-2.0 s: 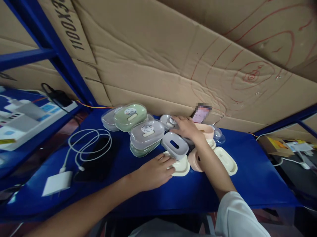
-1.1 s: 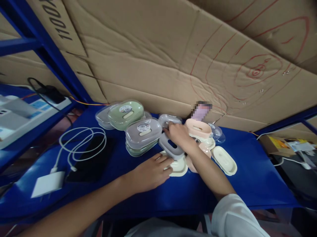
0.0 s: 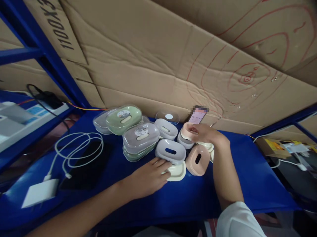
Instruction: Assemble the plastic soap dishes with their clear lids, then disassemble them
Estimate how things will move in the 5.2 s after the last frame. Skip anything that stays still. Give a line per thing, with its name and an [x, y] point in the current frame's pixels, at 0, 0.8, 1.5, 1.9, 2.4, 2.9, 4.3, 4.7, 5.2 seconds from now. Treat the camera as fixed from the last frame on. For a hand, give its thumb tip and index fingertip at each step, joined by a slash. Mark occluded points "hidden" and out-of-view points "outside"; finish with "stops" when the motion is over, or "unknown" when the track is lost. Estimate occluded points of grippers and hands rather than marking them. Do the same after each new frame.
purple slotted soap dish insert: [170, 151] [170, 151] [170, 151] [170, 151] [170, 151] [170, 151] [170, 151] [170, 151] [165, 160]
clear lid with sticker: [141, 134] [144, 136] [162, 125] [166, 119] [166, 119] [166, 119] hidden hidden hidden
purple slotted soap dish insert: [141, 138] [145, 140] [156, 135] [154, 133] [161, 127] [174, 126] [163, 134] stops
cream soap dish base: hidden hidden hidden hidden [162, 142] [166, 142] [175, 120] [176, 127] [176, 127]
green slotted soap dish insert: [138, 154] hidden hidden hidden hidden [145, 145] [145, 146] [138, 144] [138, 145]
left hand: [167, 181]/[168, 177] [152, 146]/[151, 134] [155, 144]/[150, 123] [153, 144]/[145, 124] [153, 149]/[148, 125] [154, 144]/[149, 127] [152, 143]/[153, 142] [144, 155]/[147, 154] [138, 156]/[149, 149]
right hand: [192, 138]/[187, 130] [154, 144]/[144, 131] [174, 124]/[171, 123] [156, 143]/[152, 136] [167, 129]/[164, 125] [177, 132]/[171, 124] [168, 130]/[162, 123] [161, 138]/[157, 133] [167, 171]/[161, 164]

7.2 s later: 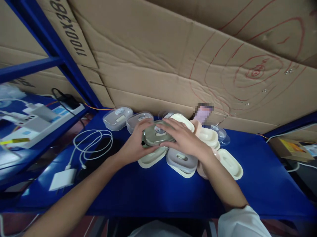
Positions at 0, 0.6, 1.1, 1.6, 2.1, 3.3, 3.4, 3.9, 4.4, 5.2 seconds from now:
clear lid with sticker: [158, 131] [157, 130] [158, 111] [158, 111] [158, 111] [158, 111] [158, 111] hidden hidden hidden
green slotted soap dish insert: [158, 135] [158, 134] [154, 123] [152, 123] [135, 121] stops
clear lid with sticker: [140, 120] [140, 120] [140, 120] hidden hidden [130, 113] [128, 111] [140, 121] [163, 116] [170, 115]
purple slotted soap dish insert: [139, 123] [139, 123] [139, 123] hidden hidden [128, 117] [125, 115] [137, 125] [152, 131] [155, 125]
left hand: [159, 145]/[154, 123] [158, 143]/[160, 133] [149, 130]/[152, 127] [147, 128]/[149, 124] [136, 132]/[139, 118] [138, 120]/[119, 102] [136, 120]/[115, 102] [139, 136]/[123, 110] [154, 145]/[141, 118] [153, 141]/[140, 116]
right hand: [161, 144]/[157, 125] [161, 139]/[157, 133] [162, 138]/[149, 129] [155, 145]/[152, 143] [154, 151]/[150, 137] [155, 146]/[153, 135] [154, 145]/[152, 133] [148, 147]/[148, 119] [165, 124]/[165, 109] [161, 130]/[153, 126]

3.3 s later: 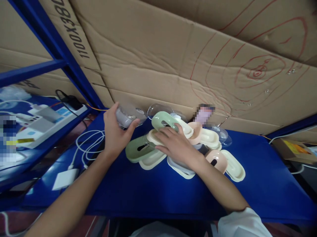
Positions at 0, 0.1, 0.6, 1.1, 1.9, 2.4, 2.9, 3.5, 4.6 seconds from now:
cream soap dish base: [158, 138] [158, 137] hidden hidden hidden [148, 141] stops
clear lid with sticker: [131, 114] [129, 112] [141, 122] [163, 117] [171, 116] hidden hidden hidden hidden
purple slotted soap dish insert: [129, 118] [126, 116] [138, 126] [153, 132] [156, 126] [161, 117] stops
cream soap dish base: hidden hidden hidden hidden [149, 137] [158, 131] stops
clear lid with sticker: [119, 117] [119, 117] [119, 117] [119, 117] [119, 117] [121, 114] [121, 115] [118, 103] [161, 120]
purple slotted soap dish insert: [119, 120] [119, 120] [119, 120] [119, 120] [119, 120] [122, 117] [121, 119] [118, 108] [163, 124]
left hand: [138, 121]/[120, 103] [137, 121]/[116, 103] [139, 137]/[124, 111] [155, 146]/[142, 119] [154, 141]/[141, 116] [131, 123]/[127, 112] [130, 125]/[118, 116] [124, 116]/[107, 100] [157, 137]/[151, 118]
right hand: [156, 147]/[154, 136] [155, 145]/[153, 134] [149, 148]/[149, 120] [165, 125]/[165, 110] [162, 130]/[154, 127] [158, 136]/[152, 132] [157, 140]/[154, 133] [158, 137]/[153, 127] [172, 129]/[171, 113]

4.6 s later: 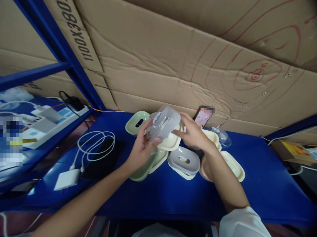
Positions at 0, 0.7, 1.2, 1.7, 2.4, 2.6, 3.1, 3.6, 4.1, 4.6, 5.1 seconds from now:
purple slotted soap dish insert: [184, 161] [184, 161] [184, 161] [184, 161] [181, 159] [183, 158] [191, 145] [182, 160] [181, 157] [179, 161] [179, 161]
cream soap dish base: [185, 172] [185, 172] [185, 172] [185, 172] [185, 172] [185, 172] [179, 176] [180, 175] hidden hidden hidden
clear lid with sticker: [162, 121] [162, 122] [128, 107] [122, 121] stops
purple slotted soap dish insert: [164, 125] [166, 125] [185, 118] [187, 118] [190, 119] stops
left hand: [159, 138]/[152, 119] [159, 142]/[151, 121] [136, 122]/[123, 107] [131, 130]/[122, 123] [156, 145]/[152, 149] [170, 165]/[163, 169] [172, 188]/[182, 183] [176, 180]/[179, 172] [172, 174]/[178, 171] [146, 154]/[147, 128] [150, 152]/[149, 131]
right hand: [173, 130]/[172, 115] [167, 134]/[164, 131] [182, 118]/[183, 119] [183, 121]/[180, 115] [189, 161]/[186, 157] [179, 172]/[178, 160] [192, 155]/[191, 157] [178, 176]/[178, 166] [178, 176]/[174, 163] [176, 177]/[174, 162] [173, 179]/[171, 166]

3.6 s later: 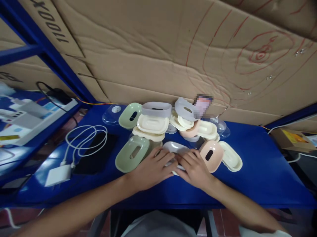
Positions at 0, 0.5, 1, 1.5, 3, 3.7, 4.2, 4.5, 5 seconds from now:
purple slotted soap dish insert: [176, 153] [174, 150] [171, 155] [171, 155] [171, 155] [171, 155] [171, 155] [170, 155] [168, 157]
clear lid with sticker: [144, 145] [144, 145] [144, 145] [144, 147] [173, 156] [171, 157] [171, 154] stops
left hand: [172, 172]/[175, 164] [168, 167]/[174, 163] [139, 147]/[140, 121] [144, 146]/[142, 124] [163, 159]/[167, 155] [158, 163]/[165, 155] [162, 161]/[168, 152] [159, 161]/[166, 153] [158, 161]/[164, 157]
right hand: [174, 169]/[174, 159] [174, 168]/[170, 155] [172, 170]/[170, 154] [169, 171]/[166, 159] [176, 167]/[177, 151] [172, 175]/[171, 153] [173, 170]/[173, 151] [172, 173]/[172, 152] [172, 172]/[171, 155]

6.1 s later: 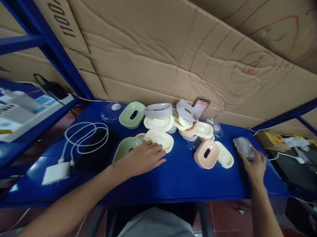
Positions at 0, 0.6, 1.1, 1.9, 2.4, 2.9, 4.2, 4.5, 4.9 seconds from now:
pink slotted soap dish insert: [207, 154] [200, 150] [180, 146] [175, 149] [172, 151] stops
cream soap dish base: hidden hidden [153, 167] [150, 135] stops
cream soap dish base: [159, 140] [161, 141] [170, 158] [169, 161] hidden hidden hidden hidden hidden
clear lid with sticker: [194, 143] [194, 143] [194, 143] [194, 143] [194, 143] [194, 142] [184, 149] [174, 149] [172, 149]
left hand: [163, 159]/[161, 157] [157, 150]/[158, 149] [162, 162]/[165, 154] [160, 156]/[165, 153] [162, 163]/[165, 158] [162, 162]/[164, 158] [161, 159]/[168, 149] [162, 158]/[170, 145] [163, 159]/[169, 143]
right hand: [243, 150]/[252, 147] [207, 162]/[201, 157] [177, 158]/[176, 149] [176, 164]/[170, 155] [176, 165]/[169, 158] [191, 147]/[198, 142] [190, 161]/[186, 147] [182, 164]/[175, 151] [180, 164]/[173, 152]

